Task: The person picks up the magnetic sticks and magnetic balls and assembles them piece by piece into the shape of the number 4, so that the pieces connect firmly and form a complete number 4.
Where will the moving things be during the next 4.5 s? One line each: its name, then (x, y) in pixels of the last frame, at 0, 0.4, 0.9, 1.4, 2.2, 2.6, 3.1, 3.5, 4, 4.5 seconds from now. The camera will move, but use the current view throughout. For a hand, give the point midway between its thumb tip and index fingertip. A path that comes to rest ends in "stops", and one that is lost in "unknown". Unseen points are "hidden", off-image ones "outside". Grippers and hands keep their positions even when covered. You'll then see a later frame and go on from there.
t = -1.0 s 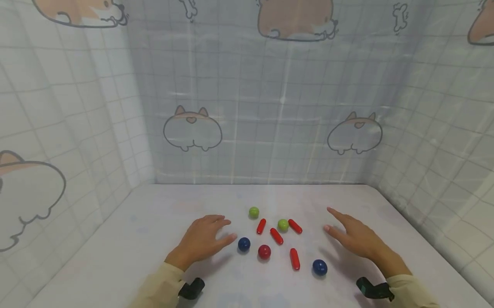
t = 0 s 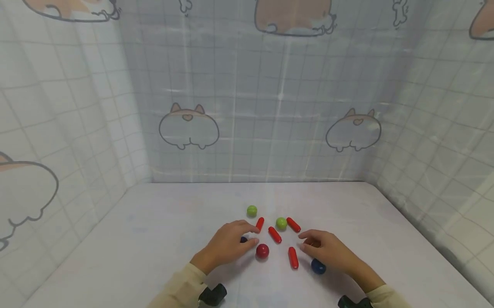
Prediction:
red magnetic ball: (262, 251) (262, 251) (264, 250) (264, 252) (263, 250) (261, 242) (260, 237) (259, 244) (261, 239) (257, 237)
red magnetic stick: (293, 258) (293, 258) (292, 258) (287, 260) (285, 256) (285, 252) (288, 245) (287, 247) (283, 245) (282, 241)
left hand: (252, 239) (256, 246) (258, 252) (260, 255) (259, 253) (258, 245) (257, 238) (256, 244) (257, 240) (255, 237)
right hand: (292, 246) (287, 254) (283, 259) (281, 268) (279, 264) (278, 260) (281, 251) (280, 253) (276, 249) (274, 244)

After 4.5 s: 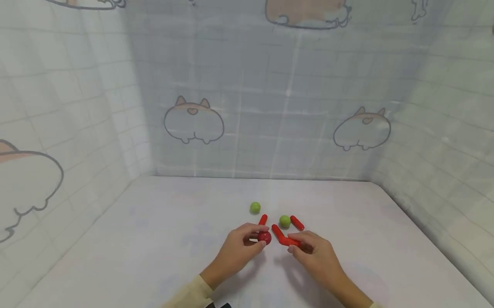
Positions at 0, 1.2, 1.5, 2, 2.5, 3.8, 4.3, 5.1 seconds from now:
red magnetic ball: (265, 238) (268, 245) (268, 243) (267, 241) (268, 242) (272, 244) stops
red magnetic stick: (289, 242) (285, 252) (284, 252) (278, 254) (277, 257) (276, 259) (271, 261) (271, 259)
left hand: (262, 238) (266, 245) (265, 244) (263, 240) (264, 243) (272, 257) stops
right hand: (281, 245) (277, 256) (276, 257) (271, 257) (270, 262) (269, 264) (268, 267) (291, 248)

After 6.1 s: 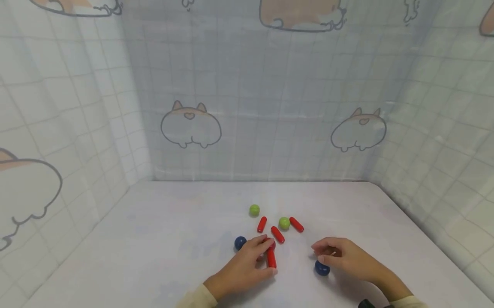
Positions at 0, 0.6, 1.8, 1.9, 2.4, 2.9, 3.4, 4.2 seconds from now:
blue magnetic ball: (322, 268) (321, 267) (308, 259) (306, 260) (298, 265) (297, 263) (295, 265) (289, 267)
right hand: (309, 256) (314, 267) (299, 262) (297, 263) (288, 265) (286, 265) (283, 264) (281, 265)

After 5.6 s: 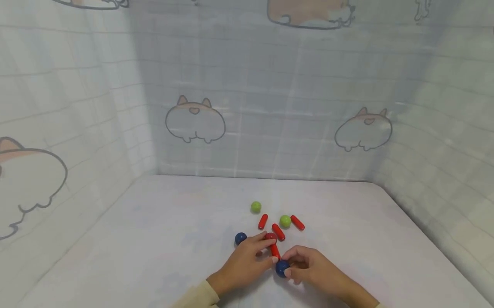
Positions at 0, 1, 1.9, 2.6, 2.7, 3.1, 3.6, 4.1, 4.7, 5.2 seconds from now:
red magnetic ball: (271, 238) (271, 236) (270, 231) (271, 229) stops
red magnetic stick: (275, 252) (276, 250) (271, 243) (270, 240) stops
blue magnetic ball: (283, 269) (281, 265) (269, 260) (269, 257) stops
red magnetic stick: (279, 232) (279, 232) (279, 232) (279, 232) (279, 232) (279, 232) (279, 232) (280, 233) (283, 232) (291, 242)
left hand: (272, 251) (271, 253) (269, 261) stops
right hand: (276, 267) (274, 263) (265, 261) (264, 258) (265, 257) (277, 244) (279, 235) (274, 235) (278, 239) (289, 247)

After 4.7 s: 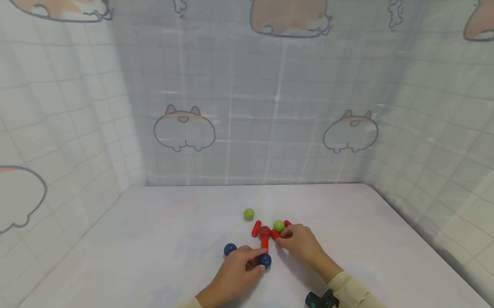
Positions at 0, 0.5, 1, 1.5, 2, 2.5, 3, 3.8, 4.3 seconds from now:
red magnetic stick: (276, 235) (285, 245) (285, 246) (288, 249) (288, 252) (285, 258) (284, 260) stops
right hand: (271, 244) (283, 251) (278, 251) (281, 255) (281, 259) (278, 264) (277, 265) (276, 265) (274, 267)

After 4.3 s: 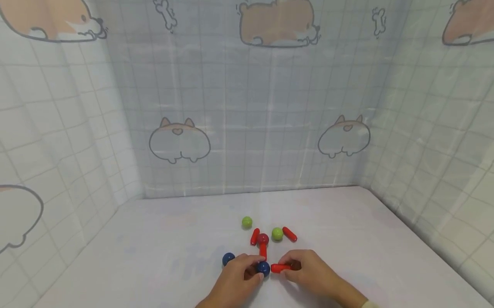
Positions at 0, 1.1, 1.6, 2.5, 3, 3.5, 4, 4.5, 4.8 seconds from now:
green magnetic ball: (277, 234) (277, 234) (277, 234) (277, 234) (277, 234) (277, 234) (276, 232) (285, 224) (294, 227)
right hand: (273, 275) (271, 272) (273, 266) (290, 226) (279, 227) (270, 230) (268, 234) (278, 226) (287, 228)

